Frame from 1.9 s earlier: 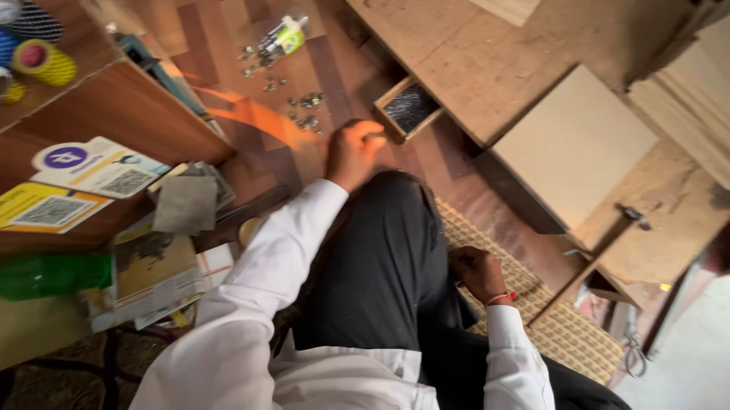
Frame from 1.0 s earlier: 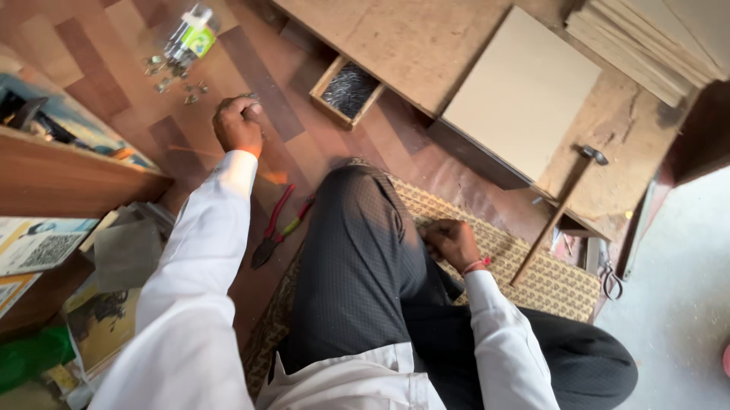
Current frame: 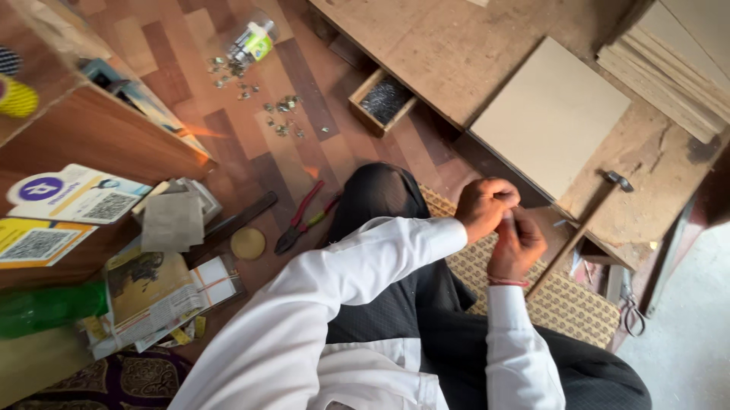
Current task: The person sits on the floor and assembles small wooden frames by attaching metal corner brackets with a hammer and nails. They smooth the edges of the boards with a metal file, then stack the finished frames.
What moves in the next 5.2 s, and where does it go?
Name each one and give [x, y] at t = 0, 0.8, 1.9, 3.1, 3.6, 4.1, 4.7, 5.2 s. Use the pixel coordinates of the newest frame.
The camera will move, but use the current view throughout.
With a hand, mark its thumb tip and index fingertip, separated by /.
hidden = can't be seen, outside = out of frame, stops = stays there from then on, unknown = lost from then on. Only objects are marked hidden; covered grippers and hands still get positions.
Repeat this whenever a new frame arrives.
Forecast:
wooden-handled hammer: [579, 229] [579, 229] [579, 229] [579, 229] [579, 229] [579, 229] [531, 220] [545, 218]
small metal hanger bracket: [509, 211] [513, 176] stops
left hand: [514, 198]/[512, 198] [375, 110]/[378, 103] [395, 100]/[392, 101] [515, 163]/[516, 163] stops
right hand: [506, 209]/[504, 204] [517, 182]/[511, 180] [516, 175]/[508, 178] [513, 175]/[506, 179] [515, 173]/[507, 176] [544, 219]/[567, 220] [512, 263]/[529, 250] [516, 261]/[535, 243]

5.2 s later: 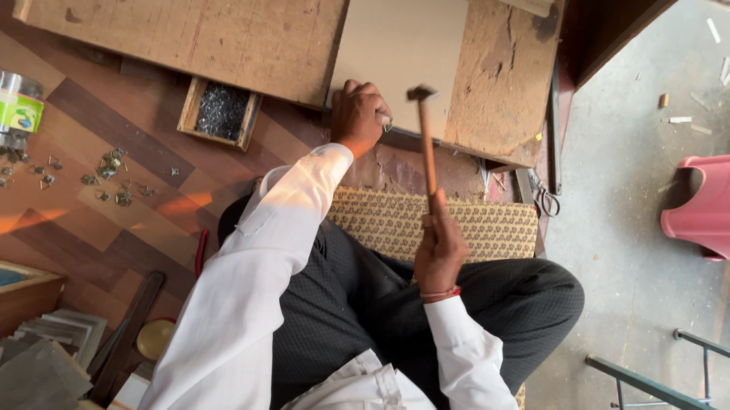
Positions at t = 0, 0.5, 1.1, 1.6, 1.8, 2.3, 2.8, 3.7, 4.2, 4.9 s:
wooden-handled hammer: [430, 169] [422, 171] [455, 171] [455, 165] [455, 165] [455, 165] [455, 165] [455, 165] [455, 165] [455, 171]
left hand: [383, 114]/[384, 121] [385, 118]/[386, 121] [385, 119]/[387, 122] [384, 114]/[385, 112] [273, 81]/[267, 89] [223, 127]/[228, 125] [252, 94]/[250, 100] [381, 114]/[383, 114] [382, 118]/[382, 117] [385, 115]/[385, 120]
right hand: [425, 218]/[434, 194] [424, 213]/[436, 189] [453, 191]/[462, 178] [400, 140]/[393, 123] [401, 145]/[393, 126] [405, 147]/[393, 123] [398, 146]/[390, 127] [388, 157]/[388, 129] [387, 157]/[388, 130] [440, 188]/[459, 178]

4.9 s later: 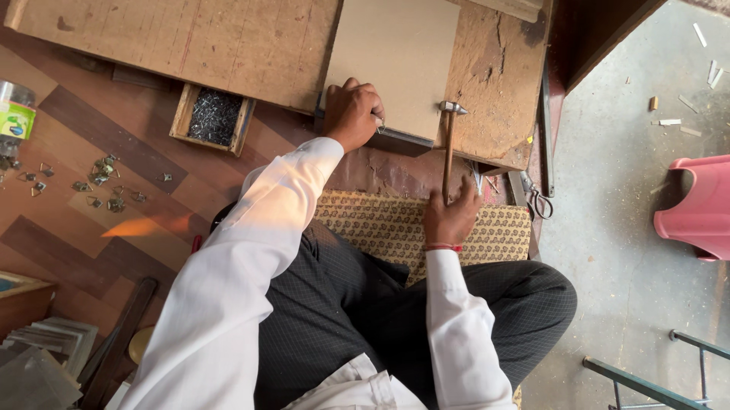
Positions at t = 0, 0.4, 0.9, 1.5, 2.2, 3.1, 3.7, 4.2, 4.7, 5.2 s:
wooden-handled hammer: [447, 173] [441, 169] [410, 176] [419, 168] [437, 172] [433, 193] [431, 193] [445, 189] [445, 189] [447, 182]
left hand: [377, 119]/[378, 123] [378, 118]/[379, 121] [381, 122]/[379, 122] [380, 133]/[380, 110] [329, 91]/[331, 77] [213, 107]/[213, 99] [374, 104]/[378, 100] [372, 105]/[371, 103] [374, 109]/[377, 106] [375, 120]/[381, 121]
right hand: [434, 190]/[452, 180] [434, 205]/[431, 197] [412, 215]/[423, 192] [414, 208]/[427, 187] [426, 208]/[441, 187] [427, 204]/[427, 191] [424, 202]/[418, 195] [384, 127]/[384, 130] [385, 131]/[383, 133] [440, 186]/[443, 183]

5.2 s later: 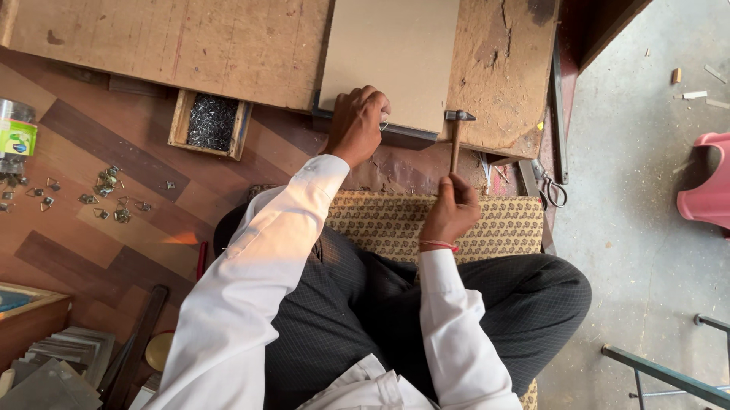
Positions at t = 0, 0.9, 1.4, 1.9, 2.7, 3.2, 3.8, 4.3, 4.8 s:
wooden-handled hammer: [453, 173] [437, 188] [436, 189] [435, 188] [417, 173] [427, 174] [441, 169] [429, 165] [423, 174]
left hand: [375, 113]/[382, 114] [376, 113]/[381, 114] [382, 114]/[383, 117] [383, 110]/[385, 110] [382, 110]/[385, 114] [381, 112]/[383, 114] [364, 103]/[378, 91] [375, 114]/[382, 112] [362, 116]/[352, 126]
right hand: [446, 178]/[449, 174] [431, 200]/[421, 200] [431, 199]/[415, 202] [428, 201]/[413, 202] [418, 215]/[429, 196] [424, 214]/[432, 199] [428, 213]/[439, 195] [426, 205]/[435, 192] [417, 214]/[425, 199]

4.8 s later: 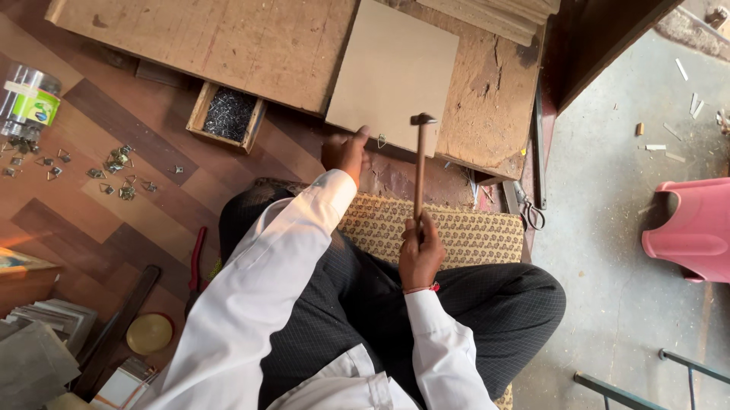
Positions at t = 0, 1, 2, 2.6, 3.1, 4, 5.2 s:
wooden-handled hammer: [419, 184] [403, 192] [474, 193] [424, 184] [409, 172] [398, 181] [403, 173]
tan rectangular board: [394, 77] [394, 79] [415, 24] [384, 79] [389, 74] stops
left hand: [366, 129]/[356, 137] [369, 122]/[363, 135] [391, 106]/[382, 114] [356, 122]/[353, 130] [361, 114]/[343, 126] [362, 115]/[327, 112] [364, 116]/[326, 110]
right hand: [410, 221]/[418, 209] [403, 231]/[412, 216] [449, 217]/[444, 213] [416, 217]/[418, 208] [416, 216]/[427, 200] [415, 213]/[422, 198] [418, 206]/[423, 198]

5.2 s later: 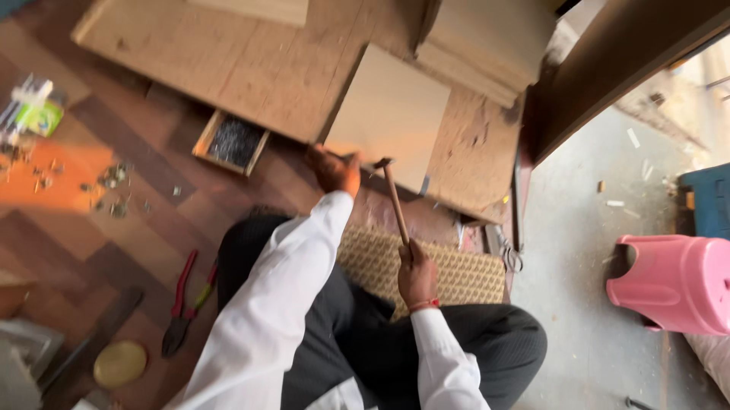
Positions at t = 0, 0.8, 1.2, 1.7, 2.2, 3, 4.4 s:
wooden-handled hammer: [398, 211] [451, 228] stops
tan rectangular board: [388, 117] [412, 129] [422, 127] outside [501, 14] [501, 14] hidden
tan rectangular board: hidden outside outside outside outside outside [346, 82]
left hand: [361, 154]/[326, 145] [374, 151]/[379, 146] [383, 154]/[385, 134] [528, 38]/[509, 21] [396, 126]/[390, 117] outside [335, 40]/[333, 12]
right hand: [408, 243]/[413, 236] [449, 230]/[457, 225] [525, 209]/[523, 200] [499, 200]/[493, 193] [474, 199]/[472, 195] [449, 212]/[456, 216] [521, 266]/[534, 262]

